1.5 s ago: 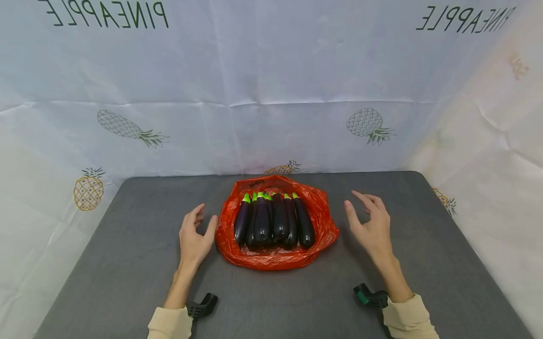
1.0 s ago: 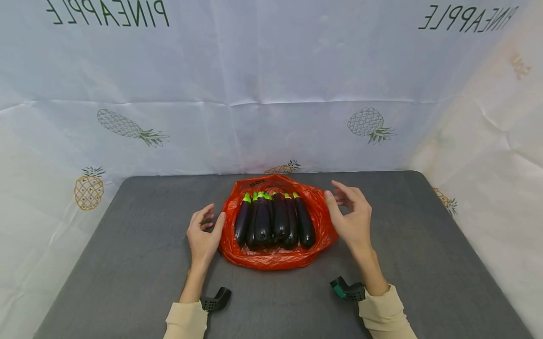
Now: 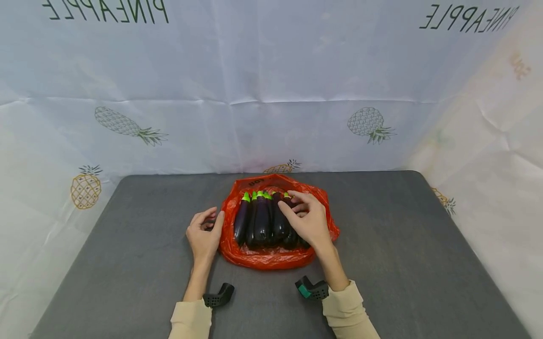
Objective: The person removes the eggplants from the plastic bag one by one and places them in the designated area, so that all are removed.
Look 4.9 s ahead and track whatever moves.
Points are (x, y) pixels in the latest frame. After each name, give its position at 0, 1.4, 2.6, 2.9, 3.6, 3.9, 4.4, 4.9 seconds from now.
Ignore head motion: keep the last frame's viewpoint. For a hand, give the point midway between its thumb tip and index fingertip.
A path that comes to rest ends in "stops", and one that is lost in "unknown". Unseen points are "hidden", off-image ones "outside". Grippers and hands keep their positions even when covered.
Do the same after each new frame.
dark purple eggplant with small green stem: (279, 217) (279, 215) (278, 212) (278, 208) (291, 192) (307, 187) (325, 188) (340, 192)
right hand: (283, 200) (280, 208) (277, 212) (278, 209) (295, 197) (310, 191) (329, 189) (345, 193)

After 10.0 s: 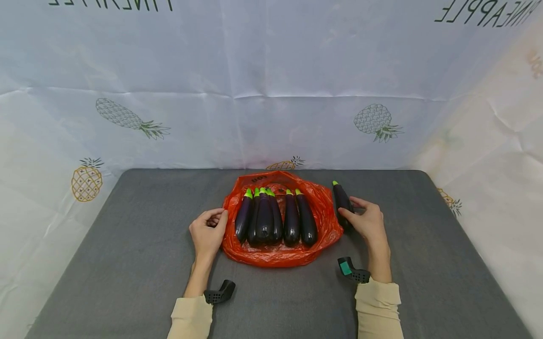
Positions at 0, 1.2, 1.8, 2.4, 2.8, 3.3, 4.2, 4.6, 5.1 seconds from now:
right hand: (348, 205) (333, 186) (313, 189) (287, 198) (277, 203) (269, 208) (263, 211) stops

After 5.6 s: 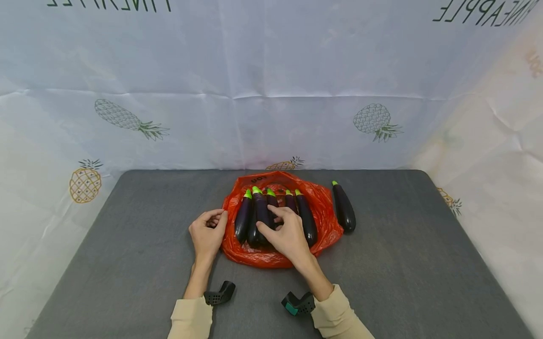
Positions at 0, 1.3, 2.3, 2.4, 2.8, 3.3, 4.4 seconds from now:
dark purple eggplant with bright green cap: (263, 214) (276, 197) (305, 183) (307, 183) (322, 182) (336, 181) (360, 188)
right hand: (261, 216) (276, 203) (308, 189) (310, 188) (325, 184) (341, 184) (368, 190)

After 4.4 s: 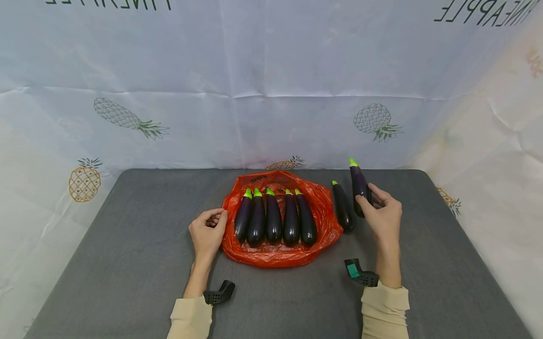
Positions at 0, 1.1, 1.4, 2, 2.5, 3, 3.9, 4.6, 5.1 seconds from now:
dark purple eggplant with bright green cap: (360, 188) (363, 199) (363, 202) stops
right hand: (368, 190) (370, 202) (370, 204) (369, 206) (366, 206) (365, 206) (365, 206) (368, 204) (372, 194)

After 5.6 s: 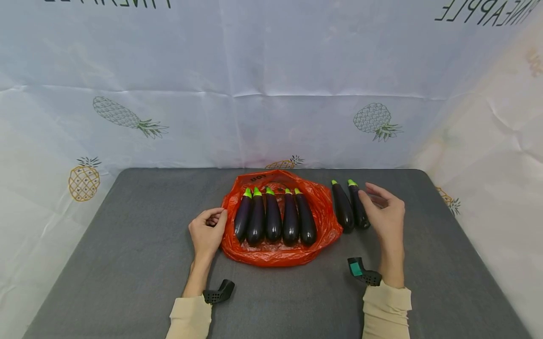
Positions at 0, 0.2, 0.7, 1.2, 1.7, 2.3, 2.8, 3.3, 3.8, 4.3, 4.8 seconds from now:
right hand: (366, 189) (361, 188) (343, 189) (320, 197) (310, 205) (308, 210) (306, 212) stops

